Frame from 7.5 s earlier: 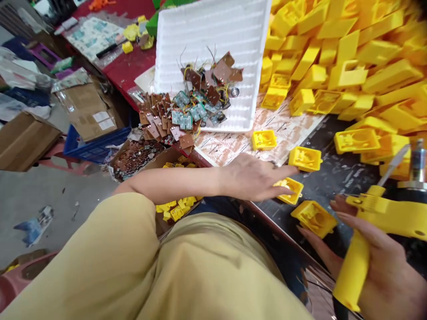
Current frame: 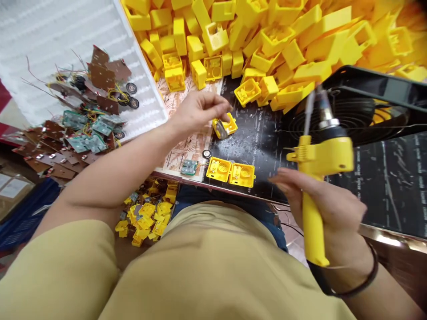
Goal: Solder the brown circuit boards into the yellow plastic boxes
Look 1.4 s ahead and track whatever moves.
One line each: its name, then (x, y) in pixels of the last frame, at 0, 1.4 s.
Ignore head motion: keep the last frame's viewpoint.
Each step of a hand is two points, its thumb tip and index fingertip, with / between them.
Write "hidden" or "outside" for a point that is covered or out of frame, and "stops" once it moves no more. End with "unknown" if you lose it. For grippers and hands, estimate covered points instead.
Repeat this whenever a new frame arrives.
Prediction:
yellow soldering gun: (320, 160) (303, 208)
left hand: (228, 103)/(233, 110) (228, 167)/(226, 170)
right hand: (268, 187)/(276, 168) (312, 226)/(324, 223)

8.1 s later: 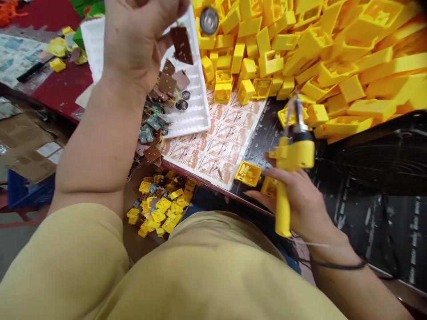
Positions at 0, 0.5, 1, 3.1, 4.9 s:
yellow soldering gun: (292, 157) (348, 176) hidden (323, 208) hidden
yellow plastic box: (270, 187) (287, 181) stops
brown wired circuit board: (181, 44) hidden hidden hidden (232, 165)
left hand: outside/(183, 7) (239, 165)/(240, 168) (240, 169)/(241, 170) (247, 162)/(247, 164) outside/(193, 7)
right hand: (252, 191)/(262, 175) (285, 197)/(293, 185) unknown

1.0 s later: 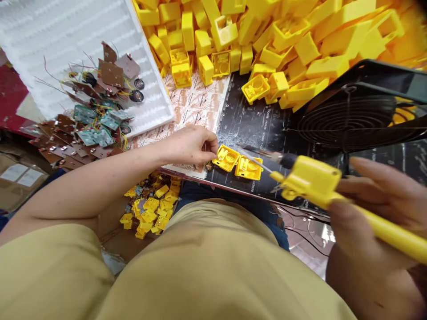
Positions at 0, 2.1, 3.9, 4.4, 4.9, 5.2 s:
yellow soldering gun: hidden (282, 182) hidden hidden (300, 190) (288, 187)
left hand: (211, 157)/(212, 158) (216, 148)/(217, 150) outside (228, 152)/(230, 155) (223, 154)/(225, 156) (225, 153)/(223, 157)

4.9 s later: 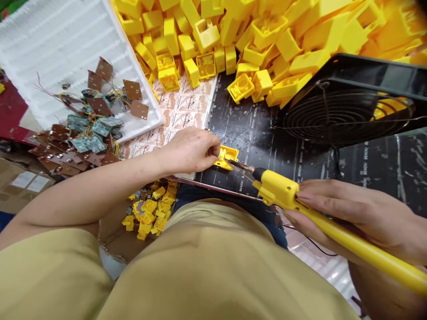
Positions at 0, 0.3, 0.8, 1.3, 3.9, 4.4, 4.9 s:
yellow soldering gun: (278, 189) (267, 187) (285, 182) (291, 177) (307, 174) (295, 150) (281, 125)
yellow plastic box: (241, 87) (241, 87) (241, 87) (241, 87) (241, 87) (236, 96) (229, 141)
brown wired circuit board: (161, 156) (161, 156) (161, 156) (161, 156) (161, 156) (161, 156) (185, 155)
left hand: (210, 156)/(213, 157) (212, 154)/(211, 158) (212, 154)/(211, 159) (187, 120)/(180, 128) (215, 146)/(213, 152) (229, 110)/(234, 94) (169, 155)/(166, 149)
right hand: (286, 210)/(296, 202) (273, 207)/(285, 209) (294, 211)/(304, 202) (292, 198)/(324, 166) (303, 201)/(319, 179) unknown

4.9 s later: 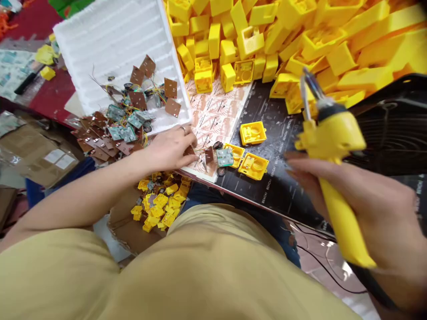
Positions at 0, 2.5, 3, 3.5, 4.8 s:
yellow soldering gun: (332, 140) hidden (333, 172) (339, 177) (327, 186)
left hand: (193, 153)/(190, 147) (244, 141)/(245, 143) (245, 141)/(243, 143) (245, 141)/(243, 142) (243, 144)/(241, 146)

